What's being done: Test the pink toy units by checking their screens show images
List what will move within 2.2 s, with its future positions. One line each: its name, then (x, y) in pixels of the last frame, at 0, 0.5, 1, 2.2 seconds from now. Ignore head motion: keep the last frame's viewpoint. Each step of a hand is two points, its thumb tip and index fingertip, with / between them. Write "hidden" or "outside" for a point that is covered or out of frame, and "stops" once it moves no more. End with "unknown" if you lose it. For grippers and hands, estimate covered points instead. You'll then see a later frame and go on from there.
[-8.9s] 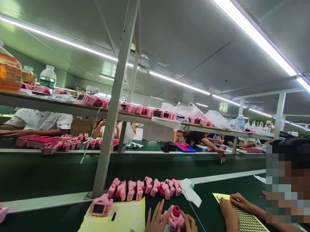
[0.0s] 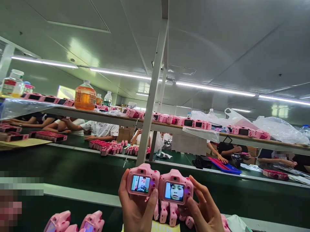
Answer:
left hand: (152, 181)/(126, 170) (153, 183)/(128, 170) (151, 181)/(128, 170) (158, 181)/(134, 170)

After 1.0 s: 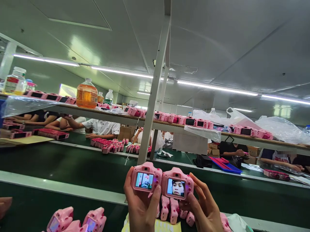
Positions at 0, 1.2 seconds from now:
left hand: (154, 179)/(131, 168) (161, 179)/(137, 168)
right hand: (189, 187)/(189, 176) (183, 186)/(182, 173)

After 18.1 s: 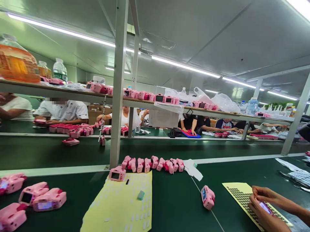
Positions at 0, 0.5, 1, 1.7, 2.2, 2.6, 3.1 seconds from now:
pink toy camera: (49, 200) (49, 200) (95, 170) (142, 139) stops
pink toy camera: hidden hidden (175, 140) (164, 140) stops

